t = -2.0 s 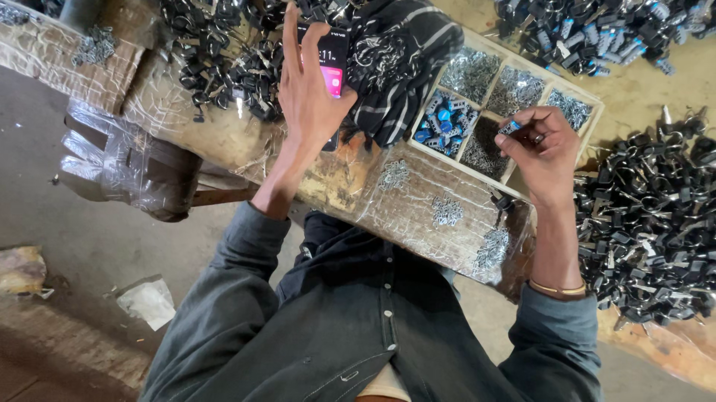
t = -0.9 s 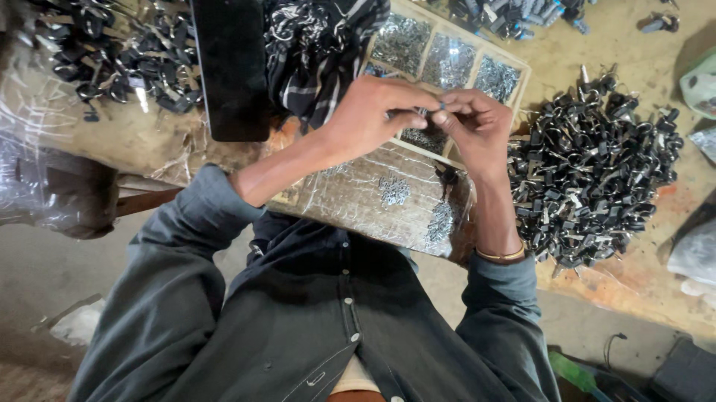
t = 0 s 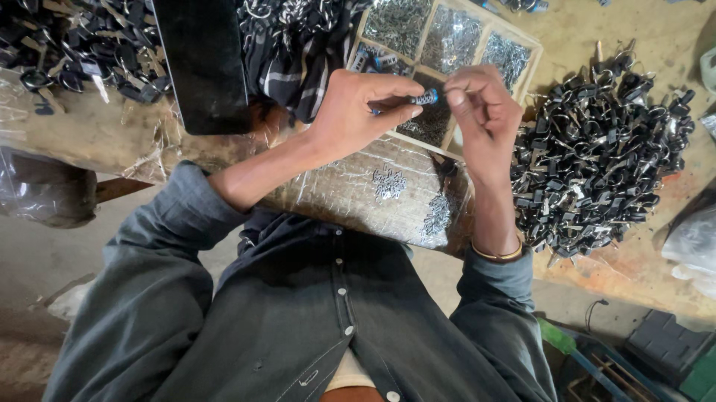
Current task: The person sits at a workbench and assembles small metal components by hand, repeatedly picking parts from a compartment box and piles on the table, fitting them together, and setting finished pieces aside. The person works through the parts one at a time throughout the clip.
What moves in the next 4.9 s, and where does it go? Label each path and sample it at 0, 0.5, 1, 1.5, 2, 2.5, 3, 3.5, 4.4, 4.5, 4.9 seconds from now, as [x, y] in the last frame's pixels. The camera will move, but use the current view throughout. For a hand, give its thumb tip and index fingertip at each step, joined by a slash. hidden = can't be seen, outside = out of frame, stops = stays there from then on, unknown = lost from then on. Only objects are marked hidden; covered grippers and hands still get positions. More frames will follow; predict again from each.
right hand: [448, 94]/[449, 89] [439, 103]/[439, 94] [434, 99]/[434, 94] [433, 103]/[438, 93] [430, 104]/[436, 97] [429, 104]/[434, 95] [431, 102]/[437, 97] [445, 94]/[451, 96] [433, 106]/[434, 97] stops

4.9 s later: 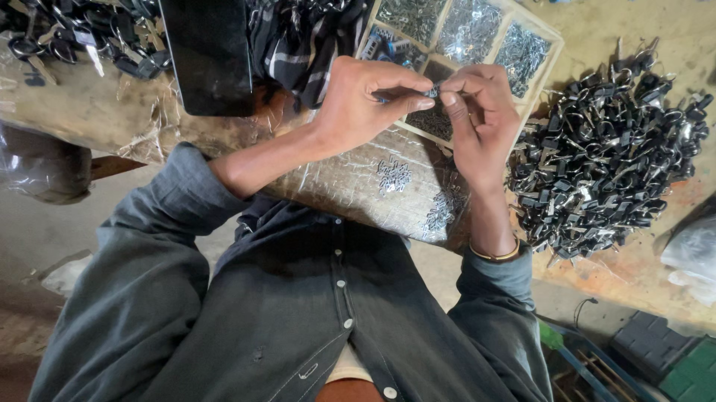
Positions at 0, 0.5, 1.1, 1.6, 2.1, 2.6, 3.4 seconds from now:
right hand: [446, 95]/[450, 87] [452, 91]/[454, 77] [460, 86]/[463, 83] [436, 96]/[434, 86] [431, 100]/[438, 85] [439, 99]/[448, 92] [435, 100]/[436, 87]

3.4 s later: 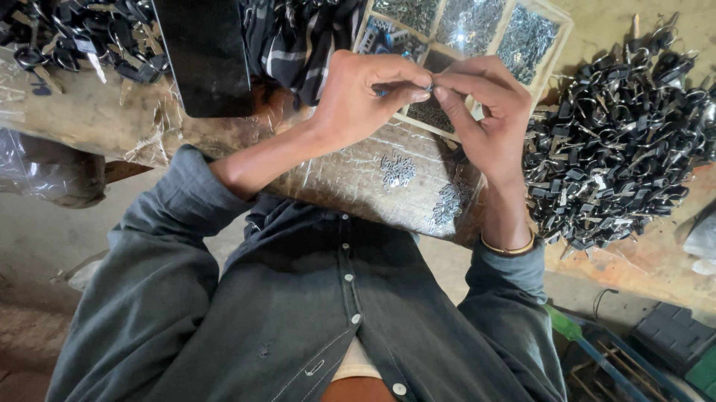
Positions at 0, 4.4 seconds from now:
metal lock cylinder with blue cap: [430, 87] [422, 112]
left hand: [423, 90]/[428, 77] [399, 115]/[400, 102]
right hand: [439, 91]/[440, 77] [442, 171]/[451, 158]

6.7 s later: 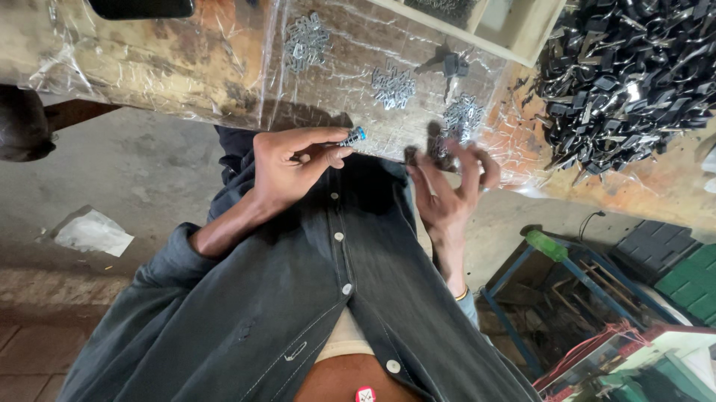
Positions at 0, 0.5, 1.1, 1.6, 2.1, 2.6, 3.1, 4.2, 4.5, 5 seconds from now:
metal lock cylinder with blue cap: [352, 137] [358, 133] [365, 131] [319, 114] [314, 116] [345, 124] [348, 124] [354, 131] [362, 144] [353, 134]
left hand: [343, 152]/[343, 130] [346, 146]/[346, 128] [346, 149]/[351, 131] [306, 131]/[304, 115] [304, 132]/[301, 113] [333, 139]/[334, 122] [333, 141]/[335, 126] [339, 146]/[340, 132] [351, 161]/[350, 151] [343, 148]/[341, 132]
right hand: [407, 164]/[422, 154] [373, 150]/[379, 138] [367, 142]/[381, 134] [343, 106]/[341, 80] [348, 148]/[351, 134] [372, 138]/[373, 129] [351, 139]/[358, 128] [358, 147]/[374, 134] [375, 163]/[378, 148] [394, 168]/[396, 165]

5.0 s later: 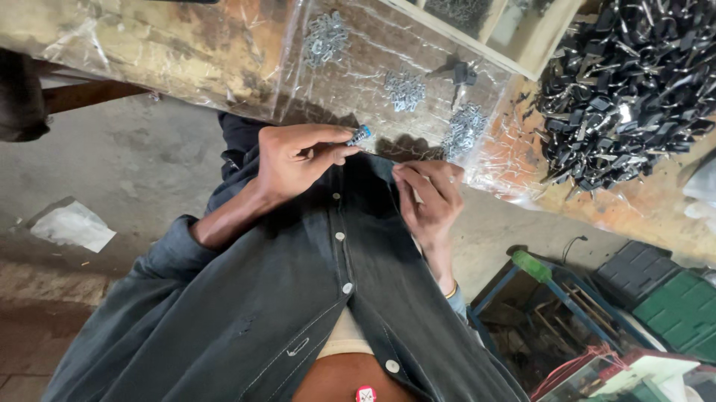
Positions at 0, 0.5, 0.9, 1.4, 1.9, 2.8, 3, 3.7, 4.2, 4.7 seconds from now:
metal lock cylinder with blue cap: [359, 135] [365, 133] [320, 110] [342, 118] [357, 138] [356, 126] [354, 125] hidden hidden hidden
key with black plastic head: [461, 75] [461, 75] [461, 75] [461, 75] [461, 75] [437, 135] [410, 132] hidden hidden hidden
key with black plastic head: hidden hidden hidden hidden hidden hidden hidden hidden [572, 72] [494, 92]
left hand: [348, 148]/[347, 132] [343, 145]/[351, 131] [305, 128]/[304, 110] [330, 134]/[329, 116] [341, 152]/[344, 140] [359, 134]/[362, 109] [358, 132]/[359, 110] [358, 171]/[358, 145] [365, 158]/[372, 136] outside
right hand: [396, 171]/[399, 168] [365, 149]/[383, 137] [343, 95]/[348, 59] [361, 156]/[360, 148] [352, 150]/[374, 123] [421, 135]/[438, 116] [400, 141]/[420, 113] [609, 44]/[614, 31] [564, 88]/[580, 83] [475, 97]/[490, 80]

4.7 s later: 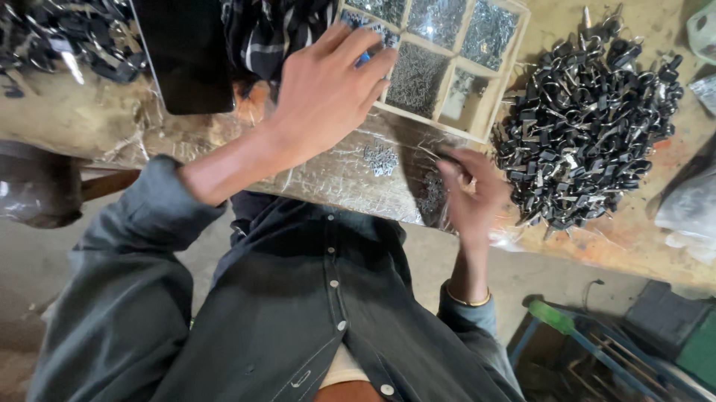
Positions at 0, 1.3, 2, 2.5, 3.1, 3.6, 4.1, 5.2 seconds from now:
key with black plastic head: [450, 161] [439, 137] stops
left hand: [379, 85]/[386, 59] [394, 71]/[400, 51] [397, 80]/[399, 58] [397, 75]/[403, 50] [400, 81]/[401, 59] [402, 85]/[402, 62] [403, 87]/[401, 68] [403, 78]/[410, 58]
right hand: [441, 164]/[450, 150] [414, 85]/[419, 79] [415, 70]/[413, 56] [414, 89]/[421, 77] [419, 71]/[416, 62] [427, 69]/[437, 60] [410, 77]/[406, 68] [433, 60]/[440, 62]

